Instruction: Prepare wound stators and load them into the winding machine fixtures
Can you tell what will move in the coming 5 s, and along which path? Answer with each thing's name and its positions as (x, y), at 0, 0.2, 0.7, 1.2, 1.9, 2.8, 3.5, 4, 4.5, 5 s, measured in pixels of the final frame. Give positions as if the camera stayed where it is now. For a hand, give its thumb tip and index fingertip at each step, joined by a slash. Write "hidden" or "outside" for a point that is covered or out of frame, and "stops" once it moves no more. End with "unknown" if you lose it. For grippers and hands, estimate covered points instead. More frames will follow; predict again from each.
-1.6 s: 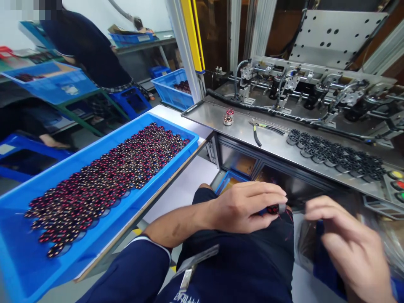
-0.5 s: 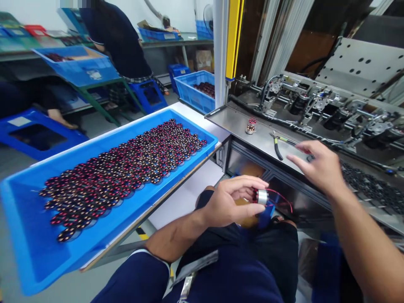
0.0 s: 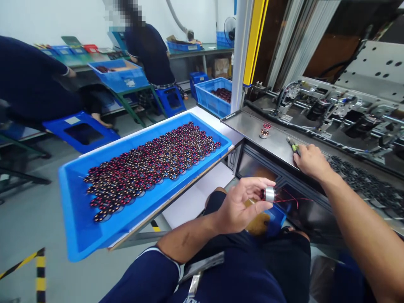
stator with red windings: (268, 194) (278, 205) (298, 218) (297, 222) (303, 232) (306, 243) (302, 236) (297, 231) (296, 227) (296, 224)
green and black cutting pliers: (294, 147) (318, 153) (308, 260) (304, 260) (311, 265) (309, 265) (326, 279) (321, 274) (315, 270) (315, 265)
left hand: (272, 211)/(267, 189) (281, 224)/(285, 213) (302, 232)/(307, 220) (304, 239)/(307, 227) (308, 254)/(314, 242) (310, 267)/(320, 240) (305, 251)/(318, 230) (295, 238)/(307, 229) (292, 234)/(291, 234) (288, 229)/(293, 230)
right hand: (293, 153)/(296, 149) (319, 155)/(309, 153) (292, 274)/(303, 243) (294, 270)/(300, 244) (301, 274)/(309, 249) (297, 273)/(306, 247) outside/(317, 258) unknown

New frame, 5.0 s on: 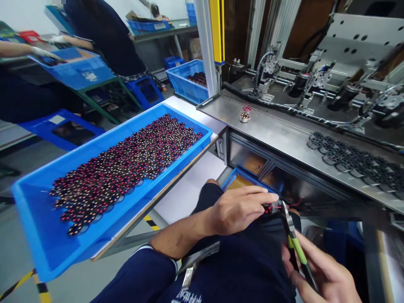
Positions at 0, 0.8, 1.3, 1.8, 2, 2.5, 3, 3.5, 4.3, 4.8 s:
stator with red windings: (272, 206) (172, 186) (137, 183) hidden hidden hidden hidden hidden hidden hidden
green and black cutting pliers: (294, 242) hidden hidden (276, 128) (274, 127) (276, 128) stops
stator with copper windings: (244, 117) (244, 117) (244, 117) (244, 117) (244, 117) (245, 116) (238, 130) (269, 196) (268, 198) (272, 212)
left hand: (266, 212)/(266, 214) (178, 193)/(167, 178) (145, 187)/(144, 178) unknown

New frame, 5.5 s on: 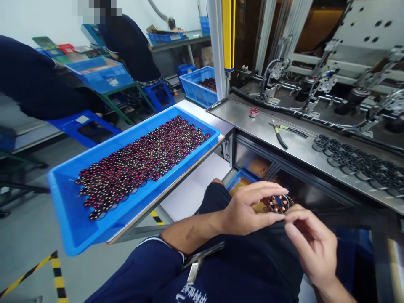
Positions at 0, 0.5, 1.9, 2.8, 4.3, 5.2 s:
stator with copper windings: (278, 205) (275, 204) (273, 206) (277, 211) (288, 212) (290, 217)
left hand: (286, 223)/(290, 193) (282, 223)/(285, 196) (280, 224)/(281, 195) (282, 227)/(289, 200) (299, 246)/(290, 195) (280, 224)/(282, 198)
right hand: (284, 221)/(286, 228) (285, 216)/(284, 221) (289, 213)/(288, 218) (284, 227)/(286, 225) (301, 219)/(300, 217) (304, 223)/(303, 222)

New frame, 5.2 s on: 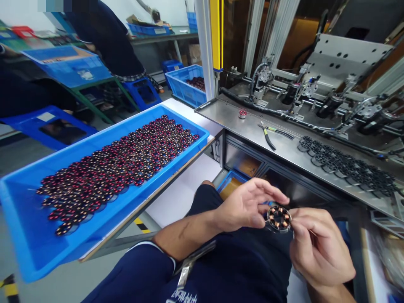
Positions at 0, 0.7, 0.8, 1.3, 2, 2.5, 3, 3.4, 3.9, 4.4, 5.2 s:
stator with copper windings: (278, 218) (281, 218) (282, 217) (277, 215) (279, 210) (276, 209) (285, 211) (284, 221) (285, 217) (290, 209) (286, 197)
left hand: (269, 227)/(271, 200) (286, 246)/(281, 210) (285, 244)/(281, 208) (277, 230)/(280, 209) (279, 216)/(286, 211) (274, 228)/(277, 201) (277, 219)/(290, 213) (282, 197)/(299, 243) (276, 206)/(288, 199) (291, 232)/(283, 197) (287, 216)/(284, 195)
right hand: (292, 223)/(290, 222) (288, 211)/(281, 218) (285, 210)/(280, 217) (286, 207)/(281, 216) (288, 228)/(302, 215) (293, 219)/(291, 219) (305, 223)/(302, 222) (305, 222)/(300, 224) (310, 220)/(306, 225) (316, 213)/(315, 222) (296, 215)/(291, 227)

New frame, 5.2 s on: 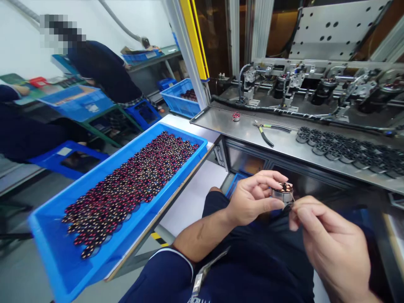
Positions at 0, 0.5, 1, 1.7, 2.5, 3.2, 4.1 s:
green and black cutting pliers: (266, 130) (266, 130) (266, 130) (266, 130) (266, 130) (266, 130) (295, 137)
stator with copper windings: (283, 193) (285, 199) (289, 207) (287, 208) (280, 224) (249, 201) (236, 182)
left hand: (286, 212)/(280, 191) (283, 219)/(282, 200) (299, 234)/(296, 196) (296, 232)/(297, 200) (282, 240)/(297, 224) (258, 221)/(259, 196) (241, 194)/(242, 175)
right hand: (296, 209)/(294, 223) (304, 205)/(275, 208) (286, 214)/(299, 200) (309, 223)/(311, 230) (315, 228)/(303, 224) (288, 198)/(285, 193) (291, 139)/(284, 142)

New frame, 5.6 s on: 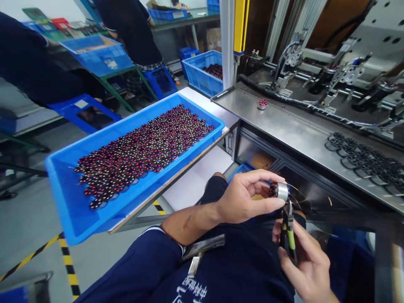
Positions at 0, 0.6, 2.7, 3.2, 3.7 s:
green and black cutting pliers: (288, 231) (288, 235) hidden (302, 247) hidden
stator with copper windings: (279, 192) (280, 199) (282, 206) (283, 208) (284, 209)
left hand: (285, 207)/(286, 185) (285, 203)/(288, 193) (281, 214)/(289, 203) (280, 218)/(283, 214) (279, 220)/(284, 211)

